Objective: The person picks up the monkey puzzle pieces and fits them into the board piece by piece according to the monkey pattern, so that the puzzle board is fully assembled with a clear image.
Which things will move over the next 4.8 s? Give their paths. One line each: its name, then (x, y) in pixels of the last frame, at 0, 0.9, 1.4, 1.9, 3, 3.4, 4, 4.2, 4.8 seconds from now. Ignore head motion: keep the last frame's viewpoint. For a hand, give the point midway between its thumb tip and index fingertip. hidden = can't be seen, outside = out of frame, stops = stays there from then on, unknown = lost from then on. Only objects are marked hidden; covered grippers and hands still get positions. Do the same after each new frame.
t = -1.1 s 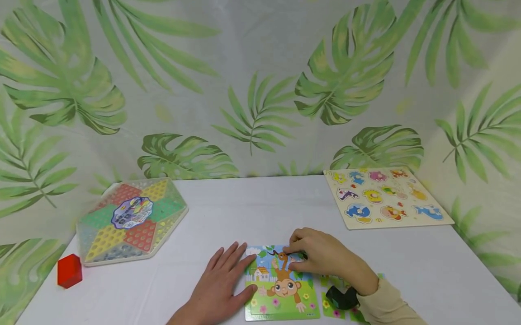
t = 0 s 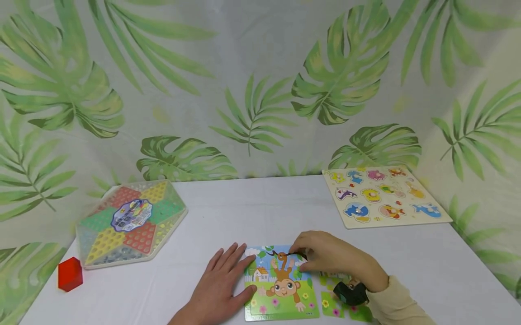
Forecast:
puzzle piece with house and fence: hidden (329, 275) (329, 275) (329, 274) (329, 269) (330, 270) (330, 268) (328, 266) (326, 259)
right hand: (296, 260) (322, 266) (324, 274) (324, 275) (325, 269) (326, 265) (325, 268) (323, 266) (321, 259)

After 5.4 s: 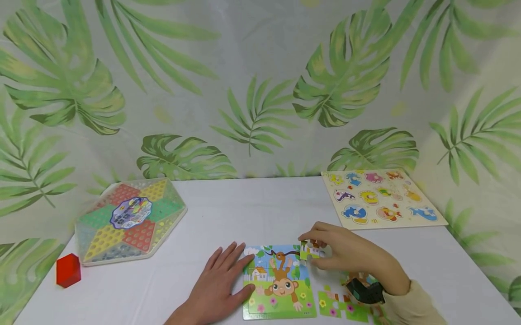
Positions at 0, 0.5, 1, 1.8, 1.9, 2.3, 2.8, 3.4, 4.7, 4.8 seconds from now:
puzzle piece with house and fence: (312, 250) (295, 248) (277, 261) (265, 273) (265, 274) (264, 274) (263, 276) (261, 279) stops
right hand: (308, 250) (291, 249) (275, 261) (264, 273) (264, 273) (263, 275) (262, 277) (262, 280) stops

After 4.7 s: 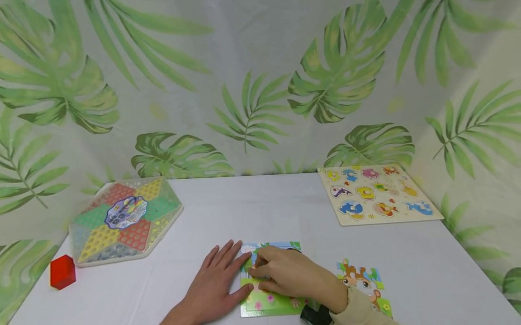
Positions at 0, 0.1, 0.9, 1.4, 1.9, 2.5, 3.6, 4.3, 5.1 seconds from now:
right hand: (257, 280) (257, 280) (283, 255) (308, 244) (316, 243) (338, 260) (347, 270) stops

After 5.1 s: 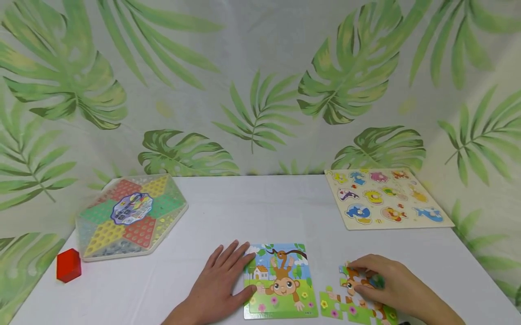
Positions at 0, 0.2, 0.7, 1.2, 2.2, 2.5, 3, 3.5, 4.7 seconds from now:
puzzle piece with monkey body and eye: (352, 278) (352, 278) (351, 276) (346, 271) (325, 252) (318, 250) (305, 251) (302, 257) (281, 277)
right hand: (353, 276) (352, 276) (351, 275) (348, 269) (326, 249) (320, 246) (307, 247) (302, 251) (283, 277)

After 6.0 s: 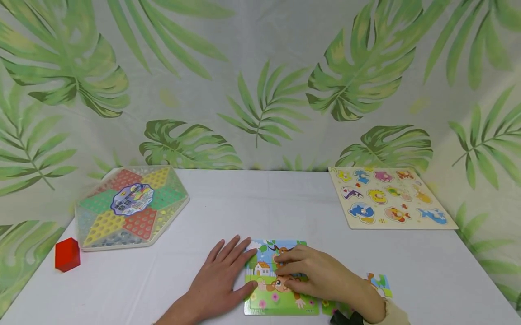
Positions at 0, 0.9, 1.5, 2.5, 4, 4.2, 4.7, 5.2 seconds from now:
right hand: (283, 276) (284, 278) (303, 279) (329, 280) (357, 271) (362, 272) (371, 277) (371, 277)

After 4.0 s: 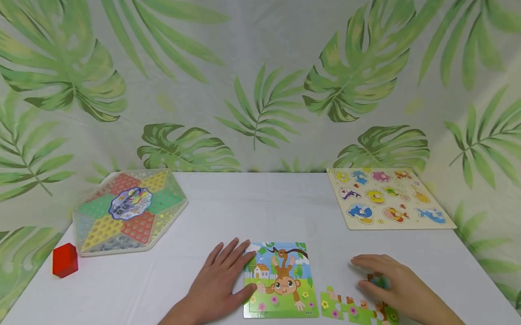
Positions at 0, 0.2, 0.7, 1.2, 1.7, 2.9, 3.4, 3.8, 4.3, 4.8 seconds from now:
puzzle piece with monkey eye and tree: (378, 283) (378, 283) (378, 283) (376, 284) (375, 283) (374, 282) (372, 281) (369, 279) (362, 274) (350, 266)
right hand: (356, 272) (361, 273) (370, 278) (370, 277) (368, 277) (367, 278) (365, 278) (362, 277) (357, 272) (345, 264)

